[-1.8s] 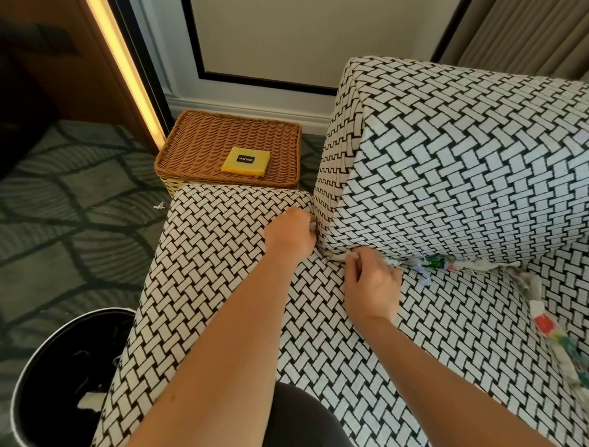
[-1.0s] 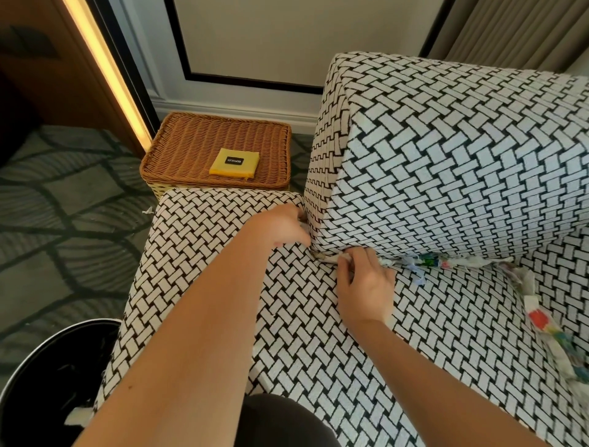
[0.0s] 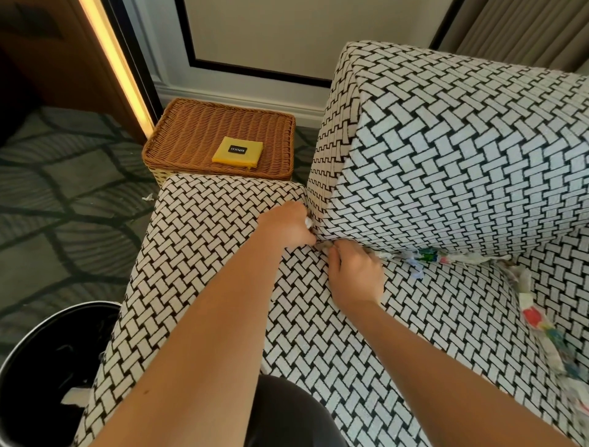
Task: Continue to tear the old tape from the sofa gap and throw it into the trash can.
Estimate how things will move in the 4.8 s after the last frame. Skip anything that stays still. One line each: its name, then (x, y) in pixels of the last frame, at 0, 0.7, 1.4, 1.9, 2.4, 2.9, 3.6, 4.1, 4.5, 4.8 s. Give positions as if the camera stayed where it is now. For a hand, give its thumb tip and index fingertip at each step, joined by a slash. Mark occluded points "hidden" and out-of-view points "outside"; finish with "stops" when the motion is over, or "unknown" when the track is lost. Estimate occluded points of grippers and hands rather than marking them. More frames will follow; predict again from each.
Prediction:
small crumpled white scrap: (308, 223) (305, 244) (111, 330) outside outside outside hidden hidden hidden hidden
white and brown paper scrap: (328, 244) (326, 246) (186, 287) outside (19, 356) (68, 400) (68, 400) hidden hidden hidden
left hand: (311, 239)/(301, 228) (310, 254)/(301, 259) (161, 321)/(144, 335) outside (12, 371)/(16, 386) (24, 370)/(45, 360) (259, 306)/(254, 327) (330, 282)/(307, 264) (347, 264)/(336, 246) (352, 261)/(339, 242)
right hand: (334, 244)/(333, 254) (332, 245)/(332, 254) (189, 282)/(192, 294) outside (21, 357)/(8, 369) (61, 351)/(55, 348) (327, 297)/(330, 277) (393, 296)/(413, 273) (384, 271)/(410, 250) (381, 260)/(402, 245)

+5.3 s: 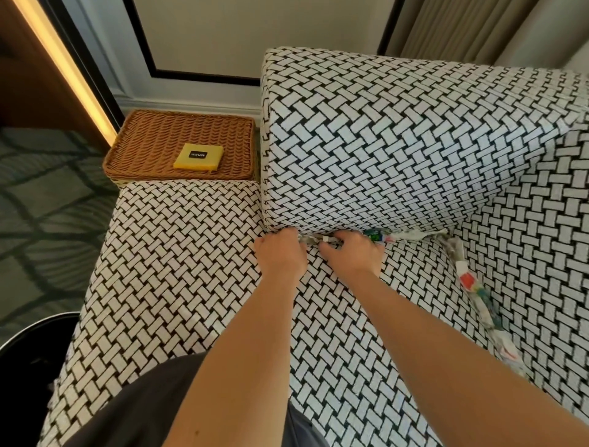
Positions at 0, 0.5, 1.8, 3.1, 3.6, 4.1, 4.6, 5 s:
bunch of white paper tape with green mark: (318, 240) (313, 239) (330, 261) (254, 289) (246, 287) (223, 297) (58, 314) outside
green and blue foil wrapper: (373, 235) (373, 235) (373, 235) (296, 247) (275, 246) stops
left hand: (301, 237)/(297, 240) (297, 233)/(297, 245) (272, 265)/(289, 277) (187, 297)/(203, 307) (179, 283)/(201, 278) (161, 306)/(169, 327) outside/(28, 322) outside
right hand: (321, 238)/(335, 233) (325, 234)/(330, 247) (354, 264)/(342, 272) (283, 279)/(288, 272) (268, 292)/(272, 287) (260, 286)/(251, 246) (80, 303)/(65, 271) outside

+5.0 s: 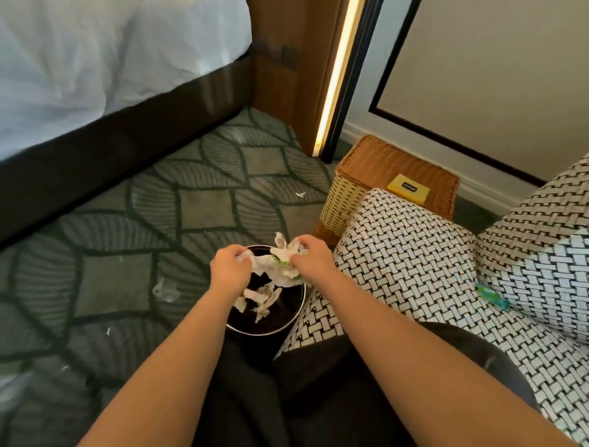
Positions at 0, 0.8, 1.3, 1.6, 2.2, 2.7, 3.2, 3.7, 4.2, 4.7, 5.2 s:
bunch of white paper tape with green mark: (279, 262) (272, 307) stops
green and blue foil wrapper: (492, 296) (492, 296) (492, 296) (492, 296) (492, 296) (490, 296) (486, 299) (488, 295) (501, 311) (532, 321) (369, 263)
twisted white paper strip: outside outside outside outside outside outside outside outside outside outside (433, 269)
left hand: (244, 257)/(252, 255) (280, 268)/(277, 265) (430, 273)/(420, 283) (530, 336)/(511, 340) (517, 330)/(484, 291) (502, 298)/(473, 279) (498, 295)/(478, 289) (497, 300)/(492, 300) (507, 314)/(502, 319) (542, 329)/(533, 330) (373, 255)/(368, 269)
right hand: (294, 257)/(290, 243) (303, 258)/(297, 256) (442, 284)/(432, 289) (546, 361)/(546, 343) outside outside outside outside outside outside (414, 259)/(415, 274)

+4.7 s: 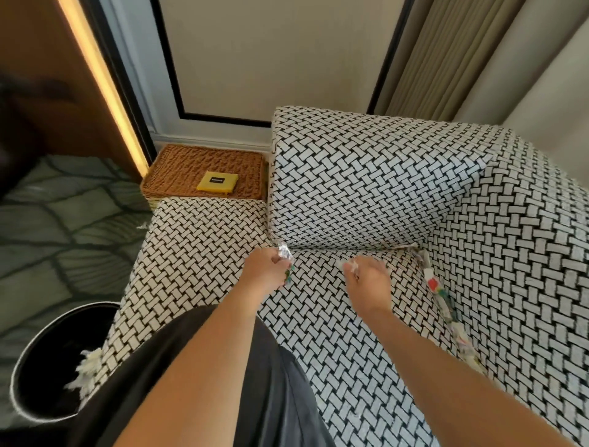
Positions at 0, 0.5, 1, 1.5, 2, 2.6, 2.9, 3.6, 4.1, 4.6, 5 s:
green and blue foil wrapper: (285, 257) (111, 286) (29, 345) (40, 380) hidden hidden hidden hidden hidden hidden hidden
twisted white paper strip: (351, 266) (166, 262) (48, 330) (48, 354) hidden hidden hidden hidden hidden hidden hidden
crumpled white and gray paper: (422, 255) (422, 255) (422, 255) (422, 255) (422, 255) (422, 255) (422, 255) (422, 255) (413, 249) stops
left hand: (288, 261)/(288, 264) (114, 276)/(101, 295) (32, 345)/(16, 358) (29, 346)/(33, 345) (73, 289)/(85, 293) (330, 295)/(327, 292) (359, 315)/(352, 307) (390, 276)/(390, 258) (395, 252)/(392, 242) (398, 250)/(395, 245) (400, 248)/(395, 248)
right hand: (347, 259)/(351, 266) (146, 262)/(163, 273) (53, 318)/(66, 331) (58, 327)/(64, 333) (104, 295)/(110, 296) (352, 308)/(345, 304) (403, 325)/(409, 309) (416, 268)/(433, 260) (417, 258)/(416, 261) stops

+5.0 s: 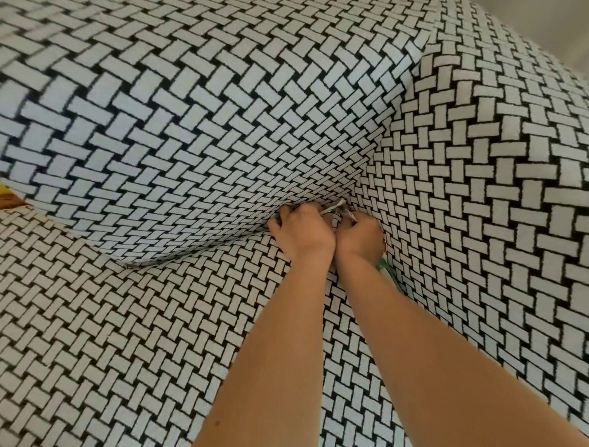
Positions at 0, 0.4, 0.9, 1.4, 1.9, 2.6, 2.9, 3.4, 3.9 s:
crumpled white and gray paper: (341, 206) (341, 207) (341, 206) (331, 203) (282, 241) (228, 343) (221, 364) (205, 377) (174, 353)
left hand: (323, 211)/(319, 211) (319, 206)/(319, 207) (318, 204)/(319, 212) (317, 204)/(319, 210) (267, 250)/(276, 248) (213, 367)/(228, 359) (209, 394)/(216, 374) (164, 379)/(190, 387) (178, 345)/(180, 336)
right hand: (352, 218)/(343, 223) (355, 215)/(351, 213) (356, 216)/(350, 214) (342, 211)/(336, 204) (302, 249)/(295, 238) (250, 341)/(243, 343) (237, 362)/(229, 378) (212, 371)/(217, 406) (186, 363)/(177, 398)

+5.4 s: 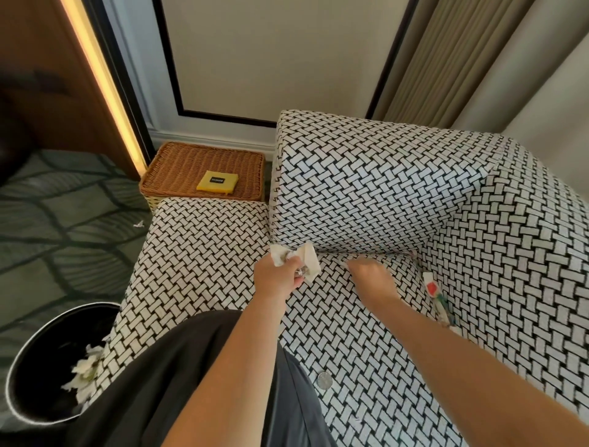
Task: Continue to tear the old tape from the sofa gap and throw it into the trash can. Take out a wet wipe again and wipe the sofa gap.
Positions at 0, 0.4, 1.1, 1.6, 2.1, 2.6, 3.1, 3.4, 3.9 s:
yellow packet with black label: (217, 182) (217, 182) (217, 182) (217, 182) (217, 182) (216, 182) (221, 176) (206, 192) (214, 263)
crumpled white and gray paper: (296, 260) (208, 261) (50, 359) hidden hidden hidden hidden hidden hidden
small folded white paper piece: hidden (266, 254) (80, 352) hidden hidden hidden hidden hidden hidden
left hand: (297, 260)/(292, 254) (204, 260)/(205, 259) (21, 330)/(19, 330) (130, 248)/(140, 250) (194, 196)/(198, 195) (195, 177)/(192, 200) (190, 184)/(200, 190) (194, 204)/(190, 196) (184, 265)/(199, 275)
right hand: (364, 272)/(350, 267) (275, 252)/(269, 247) (71, 301)/(69, 302) (169, 228)/(173, 210) (208, 186)/(221, 191) (228, 188)/(238, 187) (233, 173)/(229, 171) (224, 193)/(218, 190) (239, 265)/(231, 265)

